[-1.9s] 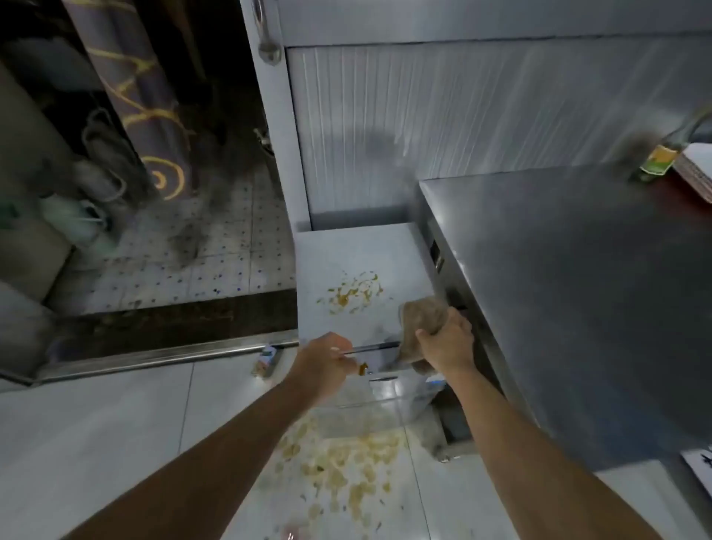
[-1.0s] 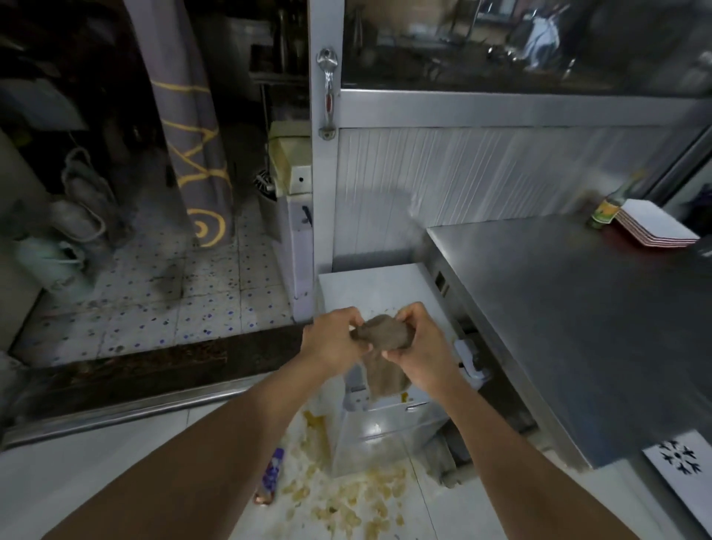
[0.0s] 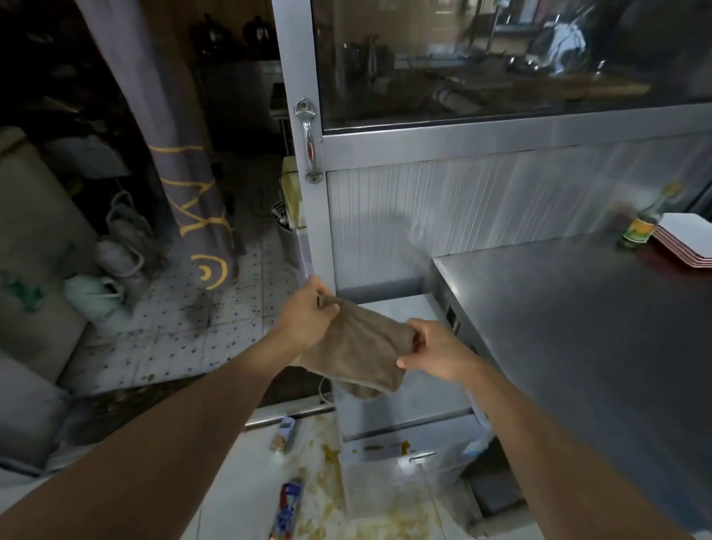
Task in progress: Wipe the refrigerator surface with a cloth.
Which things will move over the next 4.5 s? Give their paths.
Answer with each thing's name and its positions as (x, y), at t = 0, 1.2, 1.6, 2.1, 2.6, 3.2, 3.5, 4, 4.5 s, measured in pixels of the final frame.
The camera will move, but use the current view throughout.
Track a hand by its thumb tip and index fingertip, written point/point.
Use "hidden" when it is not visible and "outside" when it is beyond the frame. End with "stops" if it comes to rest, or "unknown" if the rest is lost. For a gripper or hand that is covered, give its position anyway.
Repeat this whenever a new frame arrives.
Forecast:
brown cleaning cloth: (356, 347) (389, 357) (392, 354) (427, 354) (366, 334) (346, 356) (384, 398) (372, 427) (402, 425)
left hand: (334, 299)/(330, 298) (350, 353)/(356, 331) (343, 355)/(354, 331) (344, 355)/(353, 332) (325, 353)/(337, 329) (315, 364)/(331, 339) (342, 391)/(354, 367) (350, 410)/(363, 382) (349, 411)/(362, 383)
right hand: (393, 362)/(393, 342) (392, 356)/(399, 335) (393, 356)/(393, 338) (422, 351)/(430, 334) (361, 337)/(364, 319) (336, 365)/(345, 346) (384, 406)/(387, 385) (358, 443)/(369, 419) (386, 437)/(403, 418)

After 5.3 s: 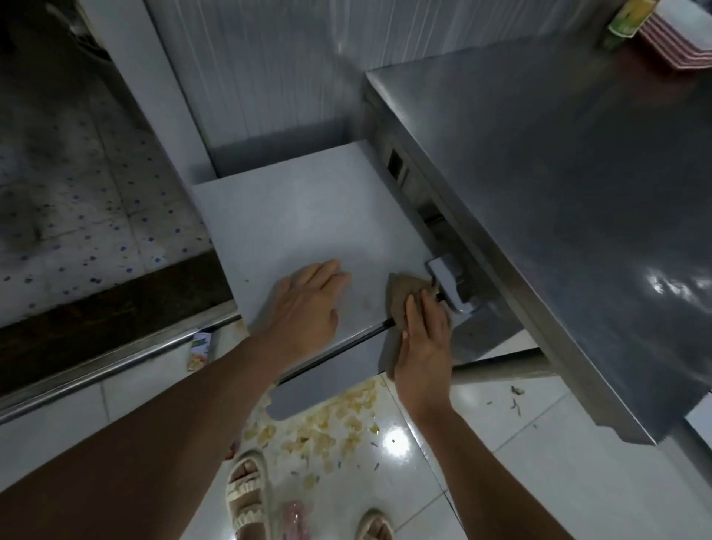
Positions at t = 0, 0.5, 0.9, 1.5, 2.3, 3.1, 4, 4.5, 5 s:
brown cleaning cloth: (406, 306) (439, 278) (425, 238) (404, 216) (353, 142) (255, 169) (246, 177) (204, 197) (306, 194)
left hand: (333, 305)/(348, 266) (336, 264)/(358, 231) (339, 254)/(360, 220) (335, 238)/(352, 203) (316, 204)/(318, 171) (249, 233)/(248, 195) (231, 274)/(221, 232) (187, 289)/(180, 252) (221, 266)/(214, 228)
right hand: (406, 334)/(413, 301) (434, 301)/(454, 268) (413, 263)/(428, 223) (395, 236)/(410, 201) (349, 162)/(354, 133) (249, 185)/(252, 168) (245, 200)/(238, 168) (201, 235)/(183, 208) (309, 211)/(307, 183)

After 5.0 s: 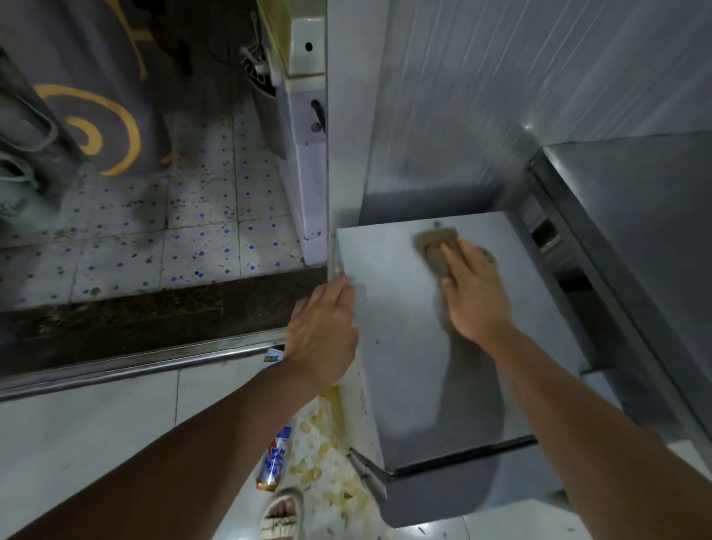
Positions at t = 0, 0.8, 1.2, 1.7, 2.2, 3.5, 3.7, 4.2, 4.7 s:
brown cleaning cloth: (447, 258) (540, 310) (540, 306) (532, 323) (374, 322) (484, 395) (544, 392) (382, 401) (509, 438)
left hand: (354, 320)/(356, 278) (377, 332)/(377, 281) (395, 368)/(391, 314) (392, 400)/(374, 339) (334, 403)/(328, 342) (366, 419)/(398, 366) (367, 416)/(397, 365) (331, 427)/(353, 365) (389, 420)/(408, 367)
right hand: (448, 277)/(450, 246) (528, 333)/(546, 298) (524, 325)/(539, 289) (527, 343)/(537, 302) (360, 356)/(361, 310) (494, 440)/(490, 393) (525, 426)/(547, 381) (364, 463)/(360, 399) (510, 476)/(509, 427)

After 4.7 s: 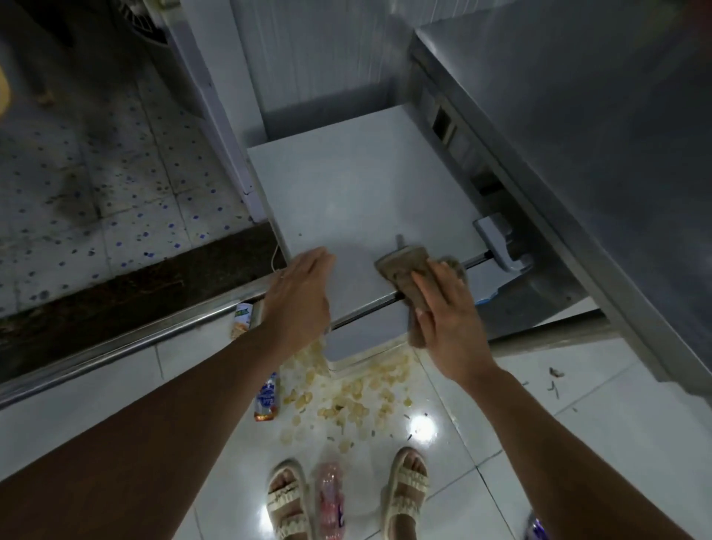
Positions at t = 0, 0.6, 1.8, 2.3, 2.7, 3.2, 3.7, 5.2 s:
brown cleaning cloth: (416, 278) (465, 249) (469, 266) (470, 264) (428, 285) (394, 308) (359, 346) (397, 335)
left hand: (320, 291)/(327, 246) (394, 275)/(408, 234) (364, 331)/(384, 291) (368, 347)/(370, 308) (353, 375)/(352, 328) (341, 369)/(342, 331) (321, 379)/(317, 372) (344, 355)/(317, 357)
right hand: (418, 304)/(417, 272) (467, 282)/(469, 253) (459, 290)/(478, 257) (463, 290)/(475, 255) (427, 310)/(430, 279) (396, 330)/(398, 299) (366, 364)/(362, 331) (396, 341)/(387, 343)

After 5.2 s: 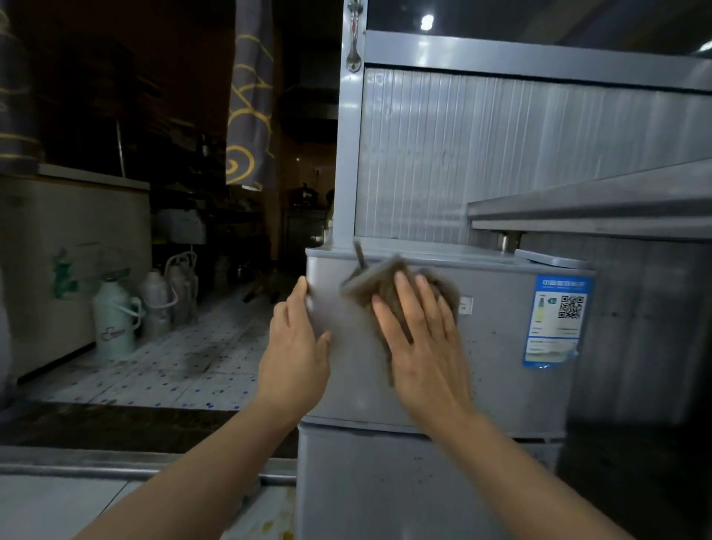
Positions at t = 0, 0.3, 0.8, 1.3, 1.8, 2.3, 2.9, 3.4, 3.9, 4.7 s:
brown cleaning cloth: (398, 295) (518, 301) (559, 302) (559, 372) (465, 367) (560, 410) (567, 402) (465, 410) (428, 421) (324, 393)
left hand: (327, 328)/(299, 272) (326, 327)/(300, 270) (328, 328)/(308, 270) (325, 386)/(307, 336) (323, 387)/(307, 349) (322, 392)/(307, 350) (319, 398)/(307, 375) (318, 397)/(310, 379) (319, 396)/(310, 386) (285, 446)/(296, 406)
right hand: (400, 335)/(381, 288) (490, 330)/(509, 281) (524, 320)/(552, 277) (524, 390)/(570, 355) (439, 403)/(453, 355) (529, 415)/(588, 401) (532, 404)/(585, 389) (420, 438)/(449, 399) (372, 441)/(409, 403) (314, 432)/(303, 399)

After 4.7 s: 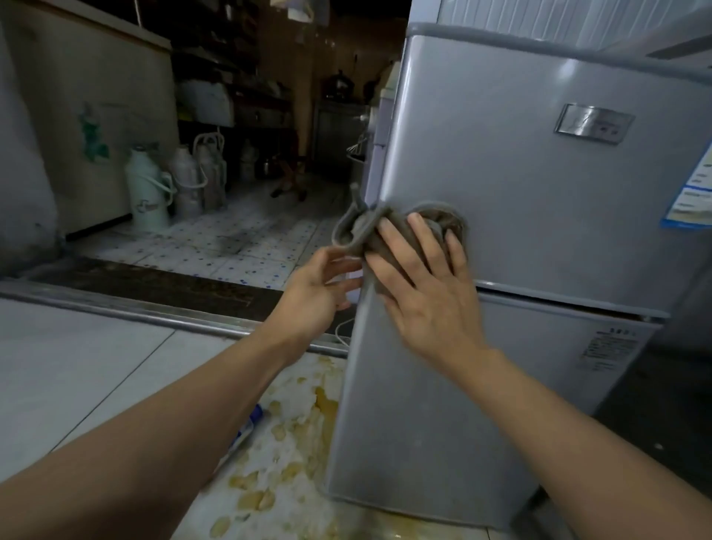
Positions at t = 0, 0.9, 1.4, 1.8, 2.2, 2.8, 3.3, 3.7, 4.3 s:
brown cleaning cloth: (398, 236) (428, 285) (435, 363) (555, 321) (603, 394) (529, 404) (486, 356) (444, 367) (414, 349)
left hand: (347, 289)/(359, 252) (334, 313)/(340, 284) (386, 323)/(359, 300) (381, 323)/(356, 303) (381, 326)/(356, 302) (368, 365)/(347, 354) (370, 366)/(348, 357) (360, 377)/(348, 370) (330, 382)/(341, 377)
right hand: (383, 276)/(372, 241) (433, 315)/(399, 286) (450, 392)/(417, 359) (526, 348)/(547, 313) (559, 395)/(615, 386) (482, 417)/(514, 389) (455, 387)/(457, 353) (445, 390)/(423, 368) (414, 381)/(388, 350)

